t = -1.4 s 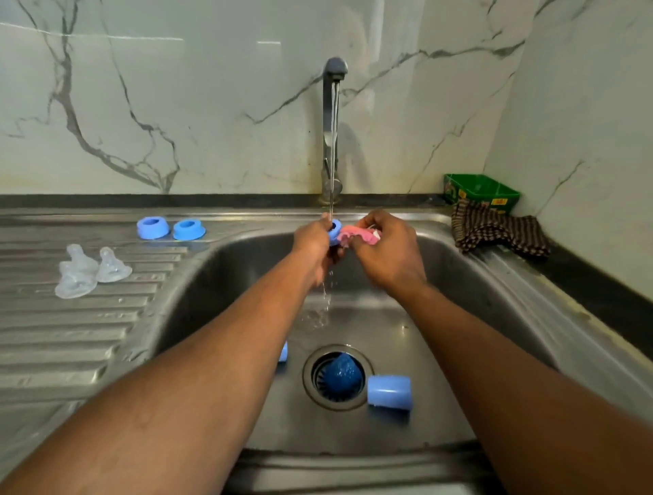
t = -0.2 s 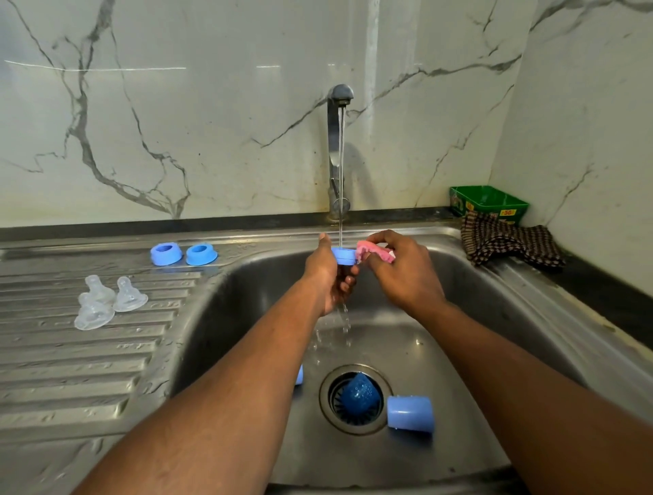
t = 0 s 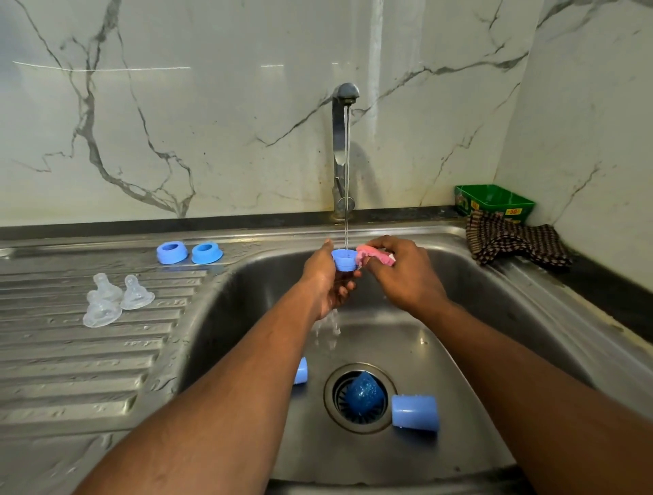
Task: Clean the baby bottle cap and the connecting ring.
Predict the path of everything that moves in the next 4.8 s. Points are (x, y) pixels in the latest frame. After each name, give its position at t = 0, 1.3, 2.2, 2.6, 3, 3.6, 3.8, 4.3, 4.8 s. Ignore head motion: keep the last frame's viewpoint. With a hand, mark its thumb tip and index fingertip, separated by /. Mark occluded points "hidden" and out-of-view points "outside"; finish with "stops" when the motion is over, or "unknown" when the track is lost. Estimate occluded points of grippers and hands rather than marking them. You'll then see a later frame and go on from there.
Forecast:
blue bottle screw ring: (345, 259) (345, 260) (341, 242) (346, 230) (270, 237) (231, 250) (218, 254) (186, 265) (186, 265)
pink sponge bottle brush with white handle: (375, 255) (367, 250) (375, 249) (381, 249) (313, 272) (298, 301) (303, 296) (345, 288) (353, 275)
left hand: (328, 242)/(356, 265) (347, 236)/(361, 257) (344, 227)/(346, 225) (365, 230)/(361, 227) (284, 236)/(268, 225) (195, 265)/(170, 247) (208, 265)/(187, 236) (307, 371)/(299, 336) (294, 384)/(316, 353)
right hand: (366, 253)/(365, 245) (355, 247)/(359, 229) (365, 246)/(367, 235) (374, 245)/(374, 235) (303, 275)/(299, 254) (303, 312)/(280, 286) (308, 309)/(285, 281) (344, 299)/(326, 274) (346, 293)/(352, 277)

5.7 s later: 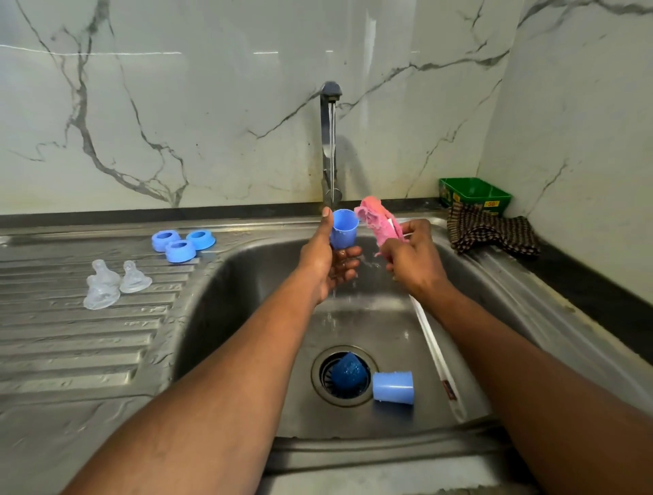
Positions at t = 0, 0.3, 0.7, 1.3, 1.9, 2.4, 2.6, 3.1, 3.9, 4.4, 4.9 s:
pink sponge bottle brush with white handle: (381, 223) (372, 226) (375, 227) (372, 230) (367, 232) (365, 232) (367, 229) (315, 222) (304, 233) (322, 215) (321, 214)
light blue bottle cover: (344, 229) (336, 240) (342, 278) (348, 258) (333, 249) (347, 263) (340, 256) (295, 244) (288, 242) (291, 229) (300, 226)
left hand: (329, 210)/(353, 244) (325, 220)/(349, 258) (335, 248)/(350, 285) (358, 245)/(344, 258) (348, 264)/(322, 226) (358, 283)/(343, 244) (349, 277)/(330, 241) (305, 269)/(294, 228) (327, 250)/(288, 221) (313, 237)/(285, 218) (289, 213)/(311, 210)
right hand: (386, 242)/(396, 233) (375, 242)/(385, 231) (376, 240)/(386, 231) (369, 248)/(382, 231) (369, 253)/(378, 232) (370, 249)/(374, 232) (371, 246)/(378, 228) (335, 241)/(316, 197) (325, 254)/(297, 204) (331, 239)/(313, 189) (340, 236)/(317, 185)

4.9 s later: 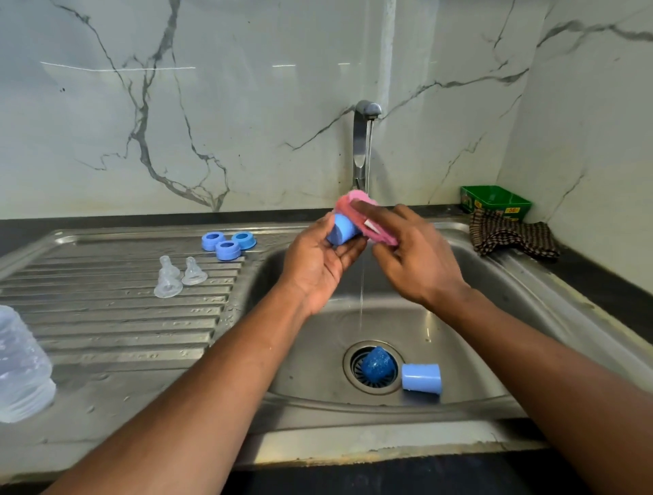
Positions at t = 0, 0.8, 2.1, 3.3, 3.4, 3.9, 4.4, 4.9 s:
pink sponge bottle brush with white handle: (363, 217) (340, 235) (356, 211) (397, 239) (395, 226) (366, 231) (346, 228) (345, 229)
light blue bottle cover: (342, 229) (331, 212) (341, 230) (356, 222) (360, 237) (352, 253) (330, 238) (334, 219)
left hand: (334, 217)/(352, 214) (313, 208)/(340, 213) (336, 204)/(349, 234) (344, 232)/(339, 223) (346, 240)/(345, 226) (349, 261)/(345, 235) (352, 244)/(324, 231) (337, 229)/(332, 221)
right hand: (380, 237)/(360, 193) (351, 258)/(332, 213) (357, 238)/(343, 195) (389, 221)/(367, 230) (398, 213)/(371, 216) (374, 229)/(357, 223) (353, 237)/(341, 206) (346, 246)/(331, 210)

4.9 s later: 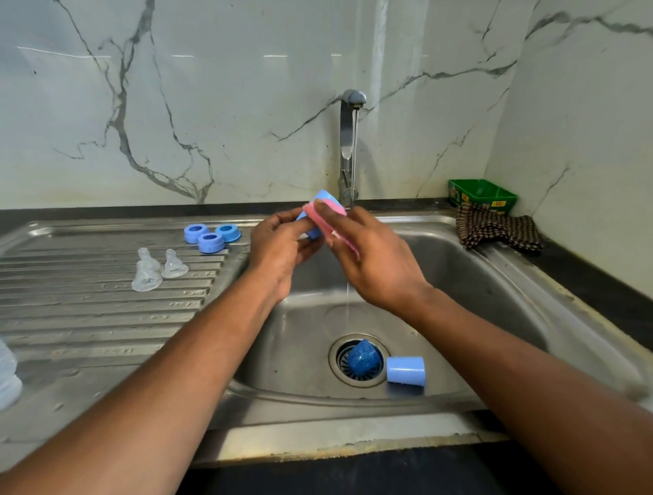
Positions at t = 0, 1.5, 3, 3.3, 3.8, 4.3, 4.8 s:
pink sponge bottle brush with white handle: (328, 220) (349, 238) (342, 236) (353, 250) (359, 249) (338, 239) (288, 213)
light blue bottle cover: (317, 210) (318, 210) (308, 236) (323, 246) (326, 240) (312, 221) (263, 205)
left hand: (321, 221)/(316, 212) (314, 224)/(306, 199) (312, 256)/(314, 214) (326, 269)/(338, 229) (335, 248)/(318, 230) (337, 216)/(315, 200) (259, 178)/(257, 190)
right hand: (329, 238)/(313, 200) (352, 232)/(341, 229) (348, 244)/(346, 240) (342, 256)/(347, 245) (368, 249)/(368, 262) (324, 247)/(364, 274) (347, 240)/(356, 246)

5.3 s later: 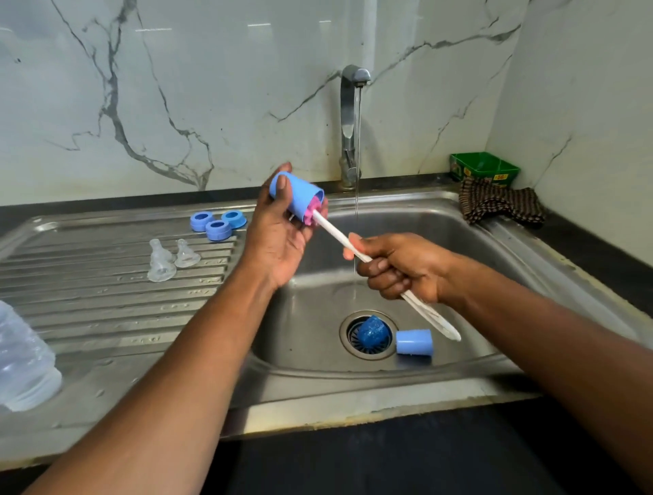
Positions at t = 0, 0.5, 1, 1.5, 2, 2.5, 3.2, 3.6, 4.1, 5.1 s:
pink sponge bottle brush with white handle: (311, 210) (316, 222) (322, 221) (322, 220) (327, 214) (328, 231) (325, 209) (327, 221) (327, 215) (332, 230)
light blue bottle cover: (298, 195) (297, 216) (301, 216) (301, 203) (304, 210) (304, 223) (297, 199) (307, 216) (309, 198) (265, 213)
left hand: (290, 182)/(294, 175) (297, 196)/(295, 194) (292, 198)/(278, 192) (275, 165)/(288, 173) (299, 175)/(289, 204) (294, 196)/(285, 203) (283, 173)/(285, 162) (309, 191)/(297, 201) (312, 185)/(299, 167) (270, 190)/(251, 198)
right hand: (352, 235)/(348, 254) (353, 226)/(361, 232) (358, 238)/(363, 246) (356, 234)/(354, 257) (363, 221)/(367, 245) (356, 238)/(366, 264) (351, 225)/(358, 253) (355, 225)/(368, 237) (350, 231)/(351, 261) (370, 248)/(382, 259)

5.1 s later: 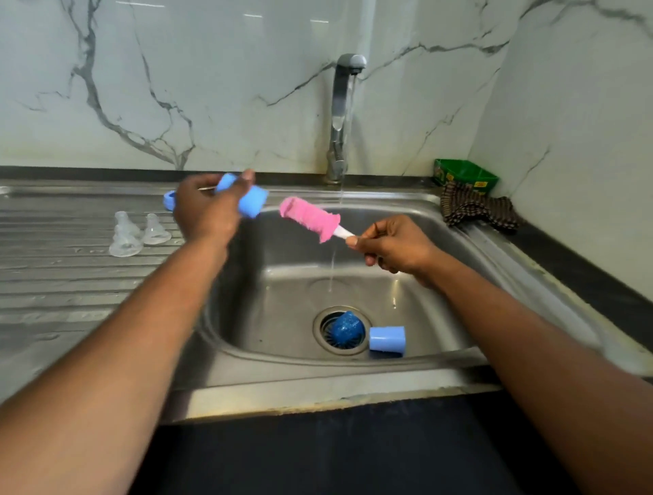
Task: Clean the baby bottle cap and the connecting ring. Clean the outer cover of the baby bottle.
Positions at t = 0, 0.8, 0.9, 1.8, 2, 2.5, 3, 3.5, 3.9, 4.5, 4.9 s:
pink sponge bottle brush with white handle: (311, 218) (363, 184) (365, 181) (369, 188) (374, 182) (375, 184) (375, 181) (369, 183) (368, 188) (356, 197) (344, 214)
light blue bottle cover: (243, 195) (333, 200) (336, 197) (338, 198) (332, 230) (348, 233) (341, 226) (342, 221) (329, 233) (347, 220) (324, 225)
left hand: (250, 171)/(229, 179) (327, 180)/(343, 192) (333, 174)/(335, 191) (356, 205)/(335, 189) (348, 236)/(331, 220) (360, 226)/(348, 226) (358, 230)/(339, 216) (356, 207)/(343, 217) (345, 231)/(320, 231) (357, 234)/(339, 215) (334, 245)/(325, 229)
right hand: (348, 240)/(360, 252) (378, 212)/(386, 229) (380, 211)/(387, 226) (384, 216)/(395, 229) (386, 211)/(394, 227) (386, 212)/(391, 228) (388, 210)/(388, 225) (384, 212)/(391, 226) (384, 216)/(389, 227) (375, 223)/(382, 236) (362, 236)/(379, 251)

